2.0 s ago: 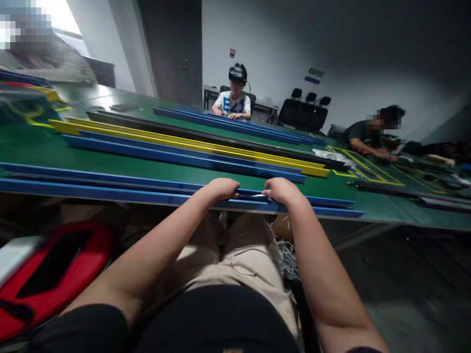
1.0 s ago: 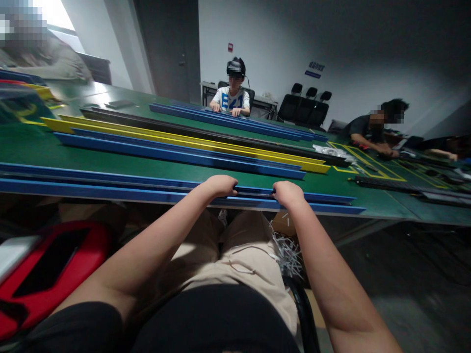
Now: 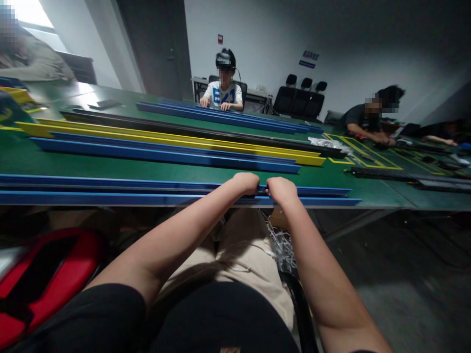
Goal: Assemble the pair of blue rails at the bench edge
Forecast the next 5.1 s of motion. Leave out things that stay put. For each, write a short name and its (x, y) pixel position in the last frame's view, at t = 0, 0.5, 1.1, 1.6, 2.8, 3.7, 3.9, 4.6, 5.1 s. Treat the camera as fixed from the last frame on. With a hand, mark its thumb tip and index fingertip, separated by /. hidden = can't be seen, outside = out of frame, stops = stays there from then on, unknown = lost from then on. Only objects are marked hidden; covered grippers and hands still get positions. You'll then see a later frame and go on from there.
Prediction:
long blue channel rail: (180, 193) (180, 194) (177, 193) (150, 191) stops
left hand: (256, 193)/(254, 189) (259, 191)/(257, 190) (258, 190)/(256, 189) (223, 186)/(223, 185) stops
right hand: (267, 191)/(270, 189) (267, 191)/(270, 190) (267, 190)/(269, 189) (233, 184)/(237, 183) (255, 186)/(260, 184) stops

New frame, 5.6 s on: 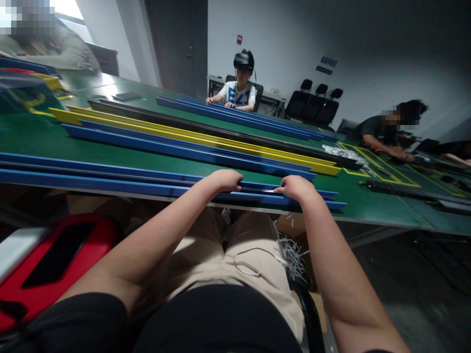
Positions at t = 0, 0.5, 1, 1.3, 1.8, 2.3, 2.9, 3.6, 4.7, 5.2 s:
long blue channel rail: (169, 185) (170, 186) (175, 186) (178, 186) (178, 186) (162, 181) (158, 181) (158, 182) (170, 182) (171, 183)
left hand: (241, 189)/(239, 185) (240, 189)/(238, 185) (244, 190)/(240, 185) (259, 192)/(256, 187) (265, 191)/(263, 189) (237, 188)/(236, 187) (234, 187)/(233, 184) (234, 187)/(233, 184) (267, 192)/(262, 188) (267, 191)/(262, 188)
right hand: (274, 191)/(281, 189) (283, 193)/(288, 191) (283, 192)/(288, 190) (283, 192)/(288, 190) (284, 191)/(288, 190) (258, 188)/(262, 186) (275, 189)/(278, 186) (275, 191)/(284, 189) stops

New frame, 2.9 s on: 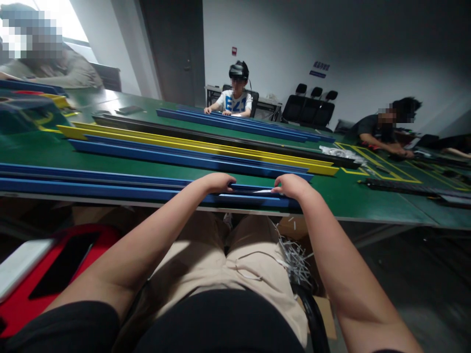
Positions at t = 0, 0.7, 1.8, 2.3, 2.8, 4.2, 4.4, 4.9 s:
long blue channel rail: (158, 189) (159, 189) (170, 190) (172, 190) (168, 190) (154, 189) stops
left hand: (233, 191)/(231, 188) (233, 191)/(232, 188) (265, 195)/(261, 191) (265, 194)/(261, 191) (260, 194)/(256, 191) (239, 192)/(236, 189) stops

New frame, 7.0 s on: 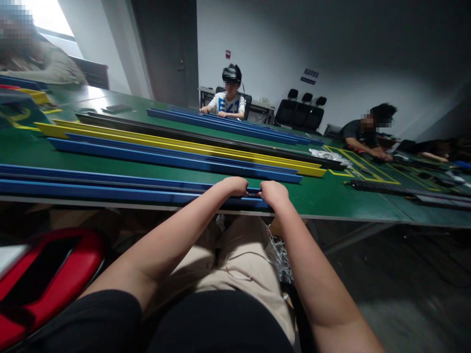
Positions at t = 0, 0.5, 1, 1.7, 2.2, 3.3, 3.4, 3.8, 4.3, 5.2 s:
long blue channel rail: (144, 190) (142, 190) (131, 189) (123, 189) (119, 188) (133, 189) (135, 189) (135, 189) (133, 188) (130, 189)
thin white tape roll: hidden hidden hidden (262, 193) hidden (269, 194) (270, 195) (271, 195) (272, 194) hidden
left hand: (248, 196)/(244, 192) (248, 195)/(245, 192) (236, 193)/(233, 192) (229, 193)/(227, 190) (229, 193)/(227, 190) (254, 196)/(250, 193) (256, 196)/(251, 193) stops
right hand: (259, 194)/(263, 192) (259, 194)/(263, 192) (248, 192)/(252, 190) (254, 192)/(257, 190) (259, 196)/(262, 194) (261, 196)/(261, 193) (262, 195)/(261, 193) (262, 195)/(261, 194) (264, 197)/(263, 193) (270, 194)/(268, 190)

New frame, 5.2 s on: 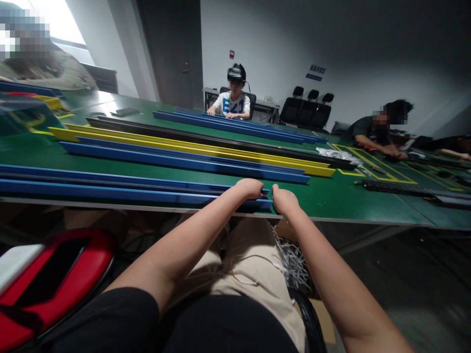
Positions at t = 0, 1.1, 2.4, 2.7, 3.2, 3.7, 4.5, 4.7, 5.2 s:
long blue channel rail: (136, 191) (141, 191) (134, 191) (132, 190) (131, 189) (153, 191) (161, 190) (164, 190) (181, 193)
left hand: (263, 197)/(260, 193) (269, 198)/(260, 194) (232, 206)/(225, 188) (232, 206)/(225, 188) (207, 204)/(203, 184) (237, 206)/(227, 189) (218, 204)/(214, 183) (227, 204)/(221, 185) (255, 206)/(247, 188)
right hand: (276, 196)/(275, 191) (282, 187)/(275, 186) (261, 187)/(261, 191) (243, 187)/(248, 192) (245, 187)/(248, 193) (271, 191)/(272, 196) (278, 189)/(279, 196) (287, 189)/(286, 194) (277, 188)/(277, 195)

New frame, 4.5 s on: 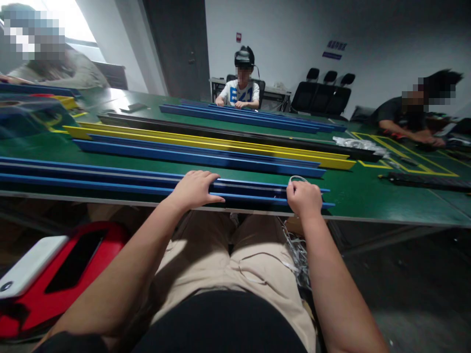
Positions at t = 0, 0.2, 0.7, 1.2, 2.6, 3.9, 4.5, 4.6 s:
long blue channel rail: (166, 186) (170, 187) (186, 189) (187, 187) (264, 194) (321, 202) stops
left hand: (225, 201)/(220, 178) (234, 200)/(227, 180) (263, 203)/(255, 184) (233, 199)/(227, 178) (261, 202)/(254, 184) stops
right hand: (289, 185)/(290, 192) (300, 185)/(298, 190) (288, 184)/(287, 191) (301, 184)/(300, 188) (282, 184)/(283, 188) (290, 186)/(291, 190) stops

